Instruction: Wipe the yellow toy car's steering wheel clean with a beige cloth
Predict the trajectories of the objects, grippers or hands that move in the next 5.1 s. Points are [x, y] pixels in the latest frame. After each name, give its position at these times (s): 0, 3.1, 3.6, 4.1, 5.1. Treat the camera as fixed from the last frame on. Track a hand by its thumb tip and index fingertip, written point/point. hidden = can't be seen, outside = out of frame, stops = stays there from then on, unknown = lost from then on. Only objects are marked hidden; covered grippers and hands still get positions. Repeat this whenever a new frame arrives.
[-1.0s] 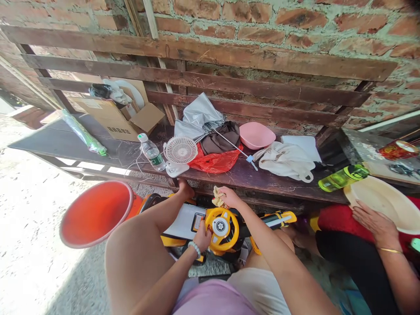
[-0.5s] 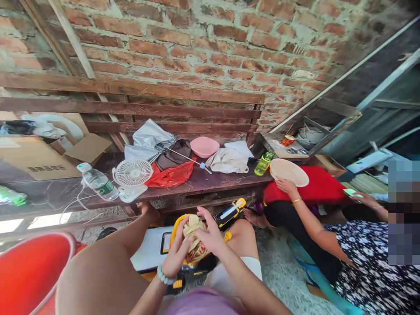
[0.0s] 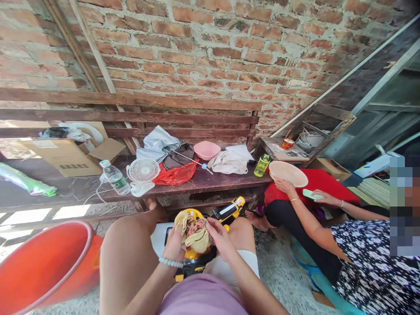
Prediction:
beige cloth: [195, 234] [191, 242] [203, 233] [182, 221] [185, 245]
left hand: [186, 220]/[187, 217] [186, 233]/[183, 228] [204, 260]/[207, 237] [185, 239]/[185, 238] unknown
right hand: [206, 225]/[206, 220] [197, 237]/[193, 241] [201, 228]/[200, 230] [180, 228]/[179, 219] [191, 248]/[183, 245]

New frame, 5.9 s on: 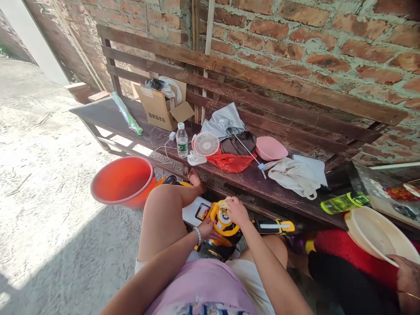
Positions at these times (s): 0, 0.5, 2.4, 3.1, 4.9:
beige cloth: [224, 208] [221, 231] [219, 218] [220, 202] [241, 220]
right hand: [230, 210]/[224, 202] [225, 244]/[222, 233] [216, 230]/[210, 219] [224, 210]/[215, 197] [236, 217]/[238, 211]

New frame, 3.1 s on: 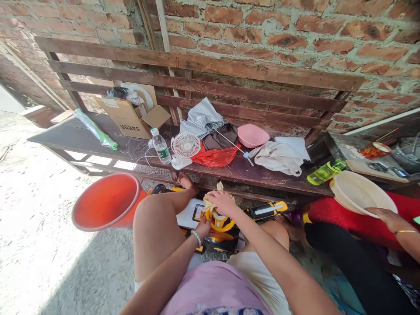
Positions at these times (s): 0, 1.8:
beige cloth: [213, 200] [236, 213]
right hand: [217, 208]/[206, 197] [231, 211]/[232, 205]

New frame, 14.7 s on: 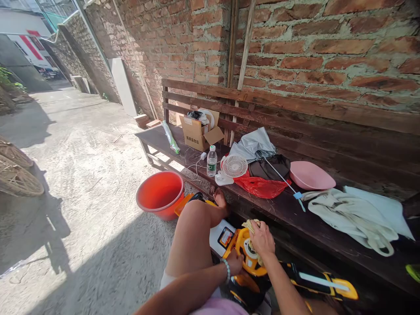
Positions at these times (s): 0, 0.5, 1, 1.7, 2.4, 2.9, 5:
beige cloth: [251, 227] [250, 260] [240, 242] [247, 268] [289, 265] [340, 293] [325, 283]
right hand: [251, 232]/[249, 223] [257, 269]/[248, 252] [241, 240]/[233, 231] [253, 286]/[251, 266] [294, 250]/[293, 258] [339, 281]/[344, 283] [320, 271]/[327, 271]

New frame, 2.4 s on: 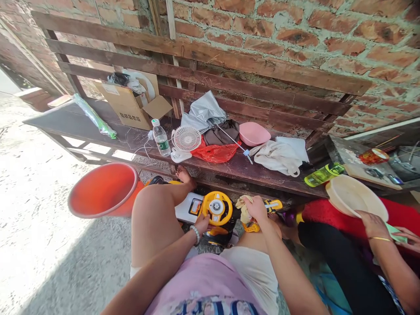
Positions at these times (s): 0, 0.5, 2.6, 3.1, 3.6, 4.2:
beige cloth: [244, 208] [274, 211] [267, 209] [267, 214] [253, 216] [271, 205]
right hand: [246, 196]/[247, 202] [274, 204]/[276, 204] [264, 203]/[268, 201] [270, 206]/[272, 204] [256, 215]/[252, 214] [265, 202]/[264, 199]

